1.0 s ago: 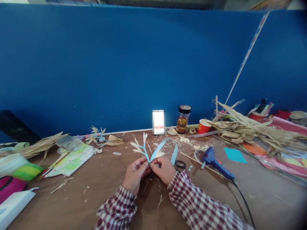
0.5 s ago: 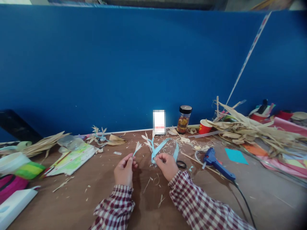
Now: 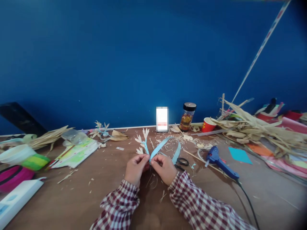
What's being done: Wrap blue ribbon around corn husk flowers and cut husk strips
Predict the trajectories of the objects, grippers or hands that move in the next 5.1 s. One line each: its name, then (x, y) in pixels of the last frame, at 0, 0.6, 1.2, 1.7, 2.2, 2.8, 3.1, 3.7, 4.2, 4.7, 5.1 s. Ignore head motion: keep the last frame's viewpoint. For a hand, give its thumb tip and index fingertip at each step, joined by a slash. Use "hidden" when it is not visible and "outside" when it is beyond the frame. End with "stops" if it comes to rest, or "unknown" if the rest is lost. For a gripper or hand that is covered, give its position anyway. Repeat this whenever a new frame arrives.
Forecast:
corn husk flower branch with blue-wrapped stem: (145, 144) (147, 148) (148, 149) (149, 148) (148, 148) (149, 146) (149, 146) (145, 144) (133, 145) (134, 148) (135, 148)
light blue ribbon: (160, 146) (159, 147) (159, 148) (160, 148) (159, 148) (159, 147) (159, 148) (159, 148) (159, 148) (157, 158) (145, 162)
left hand: (151, 155)/(149, 156) (153, 159)/(148, 161) (155, 161)/(150, 162) (154, 160)/(150, 161) (153, 158)/(150, 159) (151, 156)/(150, 155) (152, 157)/(151, 154) (149, 155)/(149, 152) (138, 153)/(137, 151) (139, 157)/(138, 155) (139, 157)/(138, 155)
right hand: (152, 161)/(151, 165) (151, 164)/(153, 168) (153, 167)/(153, 172) (153, 166)/(151, 169) (152, 163)/(154, 168) (152, 163)/(153, 166) (152, 163)/(153, 166) (156, 167)/(159, 164) (180, 141)/(180, 137) (160, 139)/(163, 139) (141, 158)/(146, 156)

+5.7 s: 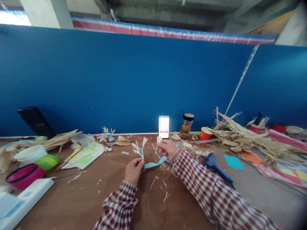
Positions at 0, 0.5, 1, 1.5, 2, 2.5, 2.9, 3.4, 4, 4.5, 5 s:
single corn husk flower sprig: (159, 141) (148, 155) stops
light blue ribbon: (156, 164) (171, 151) stops
left hand: (146, 160)/(144, 159) (148, 161)/(147, 159) (149, 161)/(147, 160) (149, 162)/(147, 161) (151, 164)/(146, 160) (150, 164)/(146, 160) (149, 161)/(147, 160) (149, 161)/(147, 160) (150, 161)/(147, 160) (151, 165)/(148, 159) (151, 165)/(148, 160)
right hand: (157, 143)/(158, 146) (146, 158)/(150, 159) (147, 157)/(150, 158) (148, 158)/(151, 158) (148, 157)/(152, 158) (149, 156)/(150, 158) (149, 158)/(151, 159) stops

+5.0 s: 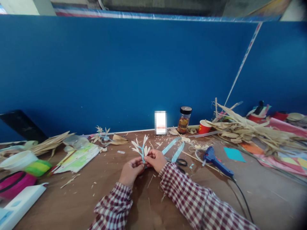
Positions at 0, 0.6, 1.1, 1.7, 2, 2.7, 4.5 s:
single corn husk flower sprig: (146, 152) (146, 152) (146, 152) (146, 152) (147, 152) (156, 155) (155, 157)
blue hot glue gun: (213, 160) (213, 160) (213, 160) (213, 160) (213, 160) (213, 160) (226, 158)
right hand: (143, 157)/(147, 157) (145, 158)/(145, 157) (145, 157)/(146, 157) (144, 158)/(146, 158) (146, 156)/(148, 157) (158, 160)/(157, 156) (233, 168)/(232, 158)

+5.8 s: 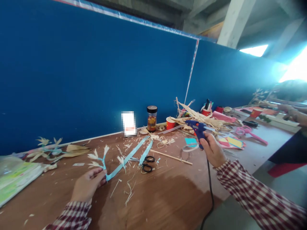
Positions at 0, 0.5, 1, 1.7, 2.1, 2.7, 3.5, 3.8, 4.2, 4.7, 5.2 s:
corn husk flower branch with blue-wrapped stem: (103, 162) (105, 164) (101, 168) (101, 169) (101, 170) (101, 169) (97, 170) stops
light blue ribbon: (127, 159) (128, 158) (116, 174) (115, 174) (116, 173) (123, 165) (124, 163) (124, 162) (130, 153) (128, 157) (128, 157)
blue hot glue gun: (198, 130) (163, 148) (128, 158) (127, 164) (129, 161) (135, 144) (137, 142) (138, 139) (128, 164) (124, 174) (124, 174)
left hand: (107, 170)/(105, 169) (108, 173)/(104, 174) (104, 178)/(101, 167) (100, 181)/(108, 175) (101, 181)/(106, 175) (101, 181)/(106, 174) (101, 181)/(107, 180) stops
right hand: (203, 139)/(200, 135) (165, 161)/(163, 157) (132, 164)/(131, 166) (127, 174)/(127, 173) (124, 181)/(129, 175) (133, 156)/(136, 152) (137, 150)/(139, 147) (132, 154)/(138, 149) (133, 163)/(136, 179) (128, 171)/(129, 187) (128, 171)/(133, 189)

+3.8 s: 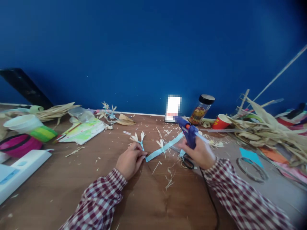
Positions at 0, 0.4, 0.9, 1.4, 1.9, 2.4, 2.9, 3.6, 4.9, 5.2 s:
light blue ribbon: (166, 147) (174, 140) (170, 143) stops
blue hot glue gun: (188, 130) (173, 151) (167, 159) stops
right hand: (179, 144)/(184, 140) (181, 154)/(181, 171) (174, 159)/(171, 174) (174, 159)/(175, 178) (174, 158)/(176, 177) (174, 159)/(176, 178) (172, 161)/(172, 173) (173, 160)/(169, 166) (173, 160)/(171, 168) (174, 159)/(173, 169)

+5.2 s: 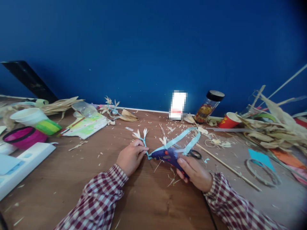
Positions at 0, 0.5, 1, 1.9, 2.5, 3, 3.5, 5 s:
single corn husk flower sprig: (164, 141) (164, 141) (164, 141) (164, 141) (164, 141) (164, 141) (164, 141) (167, 132)
light blue ribbon: (174, 142) (174, 142) (173, 142) (174, 142) (173, 142) (171, 143) (171, 143) (163, 148)
blue hot glue gun: (169, 157) (172, 158) (173, 154) (171, 153) (173, 156) (225, 145) (265, 168) (272, 177)
right hand: (178, 158)/(176, 168) (179, 159)/(178, 170) (179, 156)/(179, 167) (179, 155)/(178, 167) (181, 157)/(181, 169) (230, 156)/(227, 147) (277, 183)/(274, 175) (167, 138)/(167, 137)

